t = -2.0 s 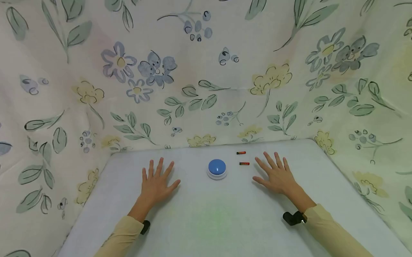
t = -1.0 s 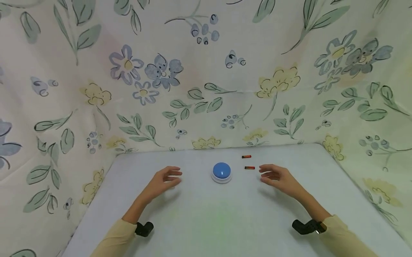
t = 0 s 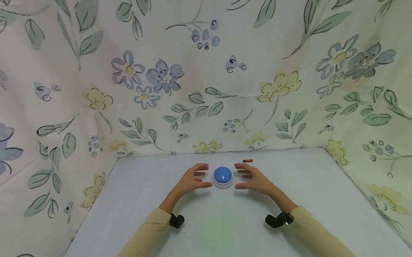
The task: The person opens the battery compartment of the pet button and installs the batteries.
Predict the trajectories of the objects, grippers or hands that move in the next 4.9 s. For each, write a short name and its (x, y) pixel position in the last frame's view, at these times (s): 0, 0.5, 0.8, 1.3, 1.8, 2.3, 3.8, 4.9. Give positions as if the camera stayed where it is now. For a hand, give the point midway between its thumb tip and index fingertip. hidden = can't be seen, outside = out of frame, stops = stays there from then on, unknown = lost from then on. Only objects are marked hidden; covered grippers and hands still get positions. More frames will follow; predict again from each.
left hand: (210, 175) (217, 175) (219, 176) (220, 176) (221, 178) (219, 178) (220, 178) (223, 182)
right hand: (236, 177) (226, 176) (225, 177) (226, 177) (226, 178) (226, 181) (225, 181) (226, 187)

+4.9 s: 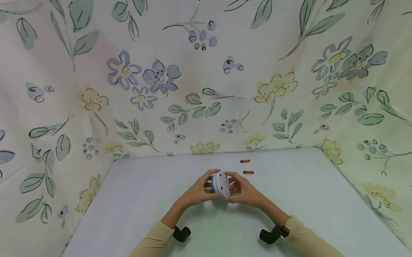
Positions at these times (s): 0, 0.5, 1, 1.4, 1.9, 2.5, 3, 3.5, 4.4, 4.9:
left hand: (221, 183) (219, 187) (217, 188) (214, 188) (216, 187) (221, 187) stops

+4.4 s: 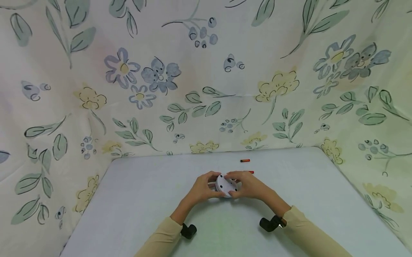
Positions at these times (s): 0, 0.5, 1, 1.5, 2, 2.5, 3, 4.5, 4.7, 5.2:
white battery cover: (227, 186) (227, 186) (226, 187) (226, 187) (226, 183) (235, 181) (250, 186) (252, 197) stops
right hand: (226, 187) (226, 187) (227, 189) (225, 190) (227, 188) (238, 183) (253, 189) (248, 161) (249, 164) (251, 168)

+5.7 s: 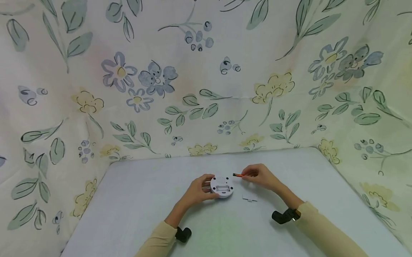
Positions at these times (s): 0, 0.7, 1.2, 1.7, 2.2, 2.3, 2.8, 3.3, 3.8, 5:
orange and black battery: (238, 175) (229, 187) (223, 188) (223, 188) (222, 188) (222, 188) (222, 188) (222, 188) (222, 188) hidden
right hand: (243, 178) (232, 188) (228, 186) (227, 185) (227, 184) (230, 183) (250, 177) (252, 175) (248, 174) (247, 176)

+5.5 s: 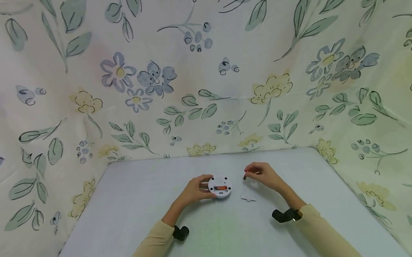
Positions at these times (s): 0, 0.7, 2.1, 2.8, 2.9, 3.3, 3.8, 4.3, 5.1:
orange and black battery: (245, 176) (244, 177) (231, 179) (220, 184) (219, 186) (219, 188) (219, 190) stops
right hand: (246, 174) (242, 174) (228, 182) (217, 187) (216, 188) (215, 191) (216, 193) (220, 194) (217, 196)

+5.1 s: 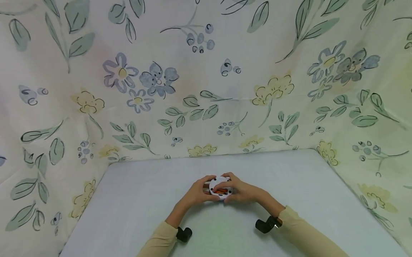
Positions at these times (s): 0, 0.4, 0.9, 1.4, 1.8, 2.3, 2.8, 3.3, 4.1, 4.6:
white battery cover: (249, 199) (249, 199) (249, 199) (249, 199) (249, 199) (249, 199) (249, 199) (251, 195) (251, 187) (249, 184)
right hand: (219, 197) (220, 198) (222, 197) (228, 188) (242, 184) (249, 191) (251, 197) (252, 198) (253, 190) (250, 186)

